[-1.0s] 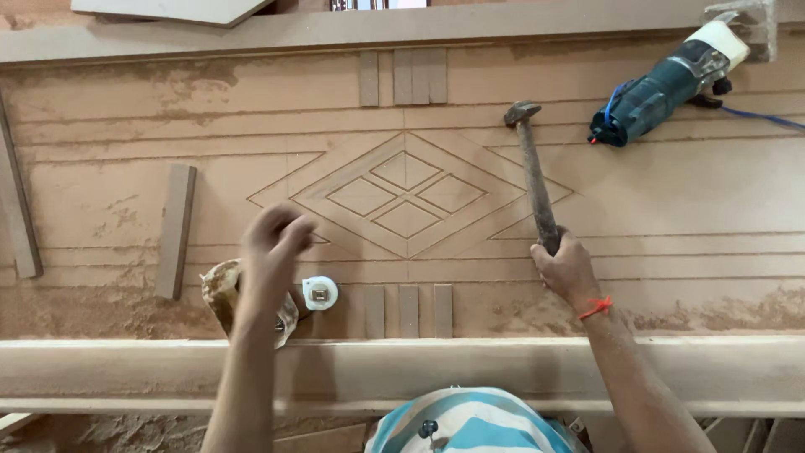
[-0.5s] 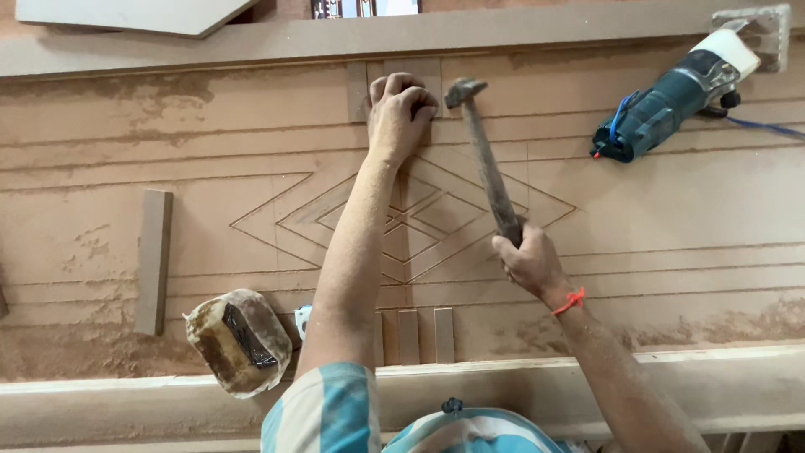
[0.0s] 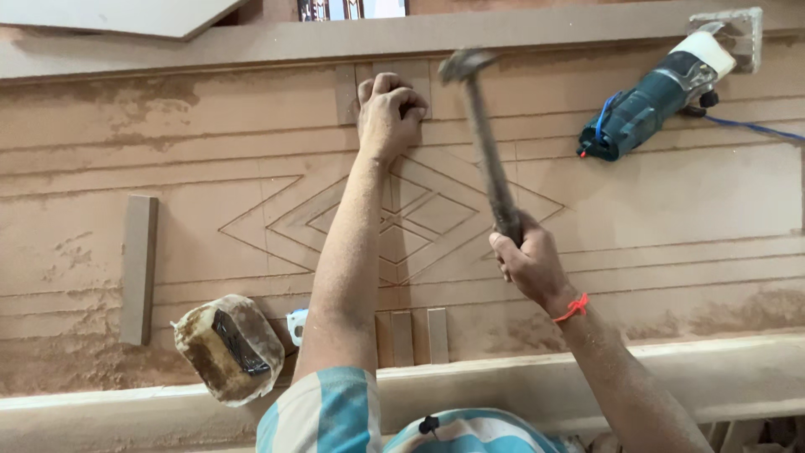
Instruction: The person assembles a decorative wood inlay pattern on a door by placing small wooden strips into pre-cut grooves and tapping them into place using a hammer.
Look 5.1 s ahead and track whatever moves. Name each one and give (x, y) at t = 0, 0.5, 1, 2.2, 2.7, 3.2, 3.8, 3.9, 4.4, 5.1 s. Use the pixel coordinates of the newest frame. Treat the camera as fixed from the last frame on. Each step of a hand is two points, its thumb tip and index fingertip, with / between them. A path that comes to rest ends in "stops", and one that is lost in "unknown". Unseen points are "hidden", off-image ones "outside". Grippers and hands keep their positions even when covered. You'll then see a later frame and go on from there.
wooden-handled hammer: (485, 145) (505, 140) (486, 171) (515, 234) (506, 211) (455, 158) (486, 119) (453, 140) (456, 140) (473, 153)
left hand: (420, 114)/(420, 108) (402, 115)/(408, 93) (387, 130)/(393, 106) (217, 363)/(211, 357) (273, 227)/(269, 217) (403, 100)/(400, 96) (391, 91)/(396, 79) (382, 87)/(388, 77) (379, 86)/(384, 76) (386, 92)/(381, 95)
right hand: (494, 241)/(492, 232) (487, 244)/(488, 240) (496, 230)/(502, 225) (512, 289)/(520, 305) (502, 277)/(507, 281) (466, 232)/(471, 236) (472, 226)/(479, 222) (457, 217)/(466, 212) (473, 223)/(483, 215) (474, 229)/(483, 224)

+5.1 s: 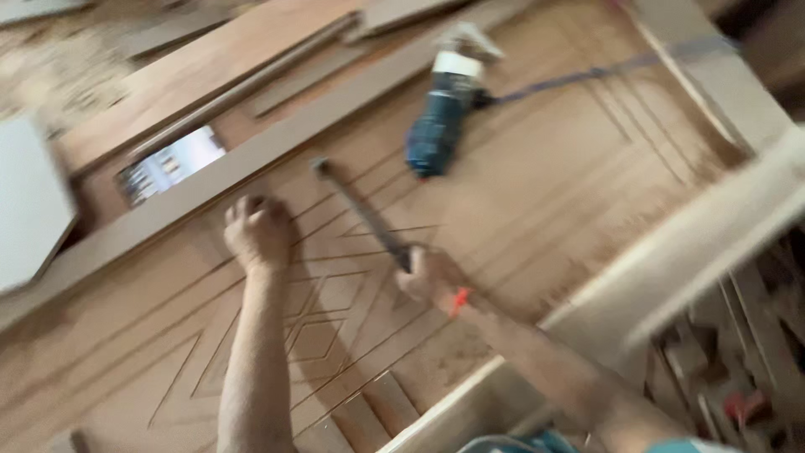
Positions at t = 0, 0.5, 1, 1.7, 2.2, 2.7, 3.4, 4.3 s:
wooden-handled hammer: (364, 215) (375, 226) (383, 228) (380, 257) (357, 284) stops
smartphone with lit screen: (171, 165) (171, 165) (171, 165) (171, 165) (193, 159) (192, 155) (250, 146) (242, 185)
small wooden strip: (267, 234) (267, 234) (264, 230) (157, 298) (130, 276) (135, 270) (139, 273) (144, 267)
left hand: (276, 203)/(274, 207) (296, 264)/(285, 236) (265, 239)/(246, 222) (166, 300)/(162, 302) (161, 290)/(154, 293) (164, 286)/(159, 288) stops
right hand: (405, 272)/(411, 265) (406, 276)/(413, 272) (420, 280)/(425, 283) (419, 298)/(426, 267) (213, 136)/(219, 121) (201, 118)/(222, 121) (296, 122)/(295, 135) (268, 186)/(258, 159)

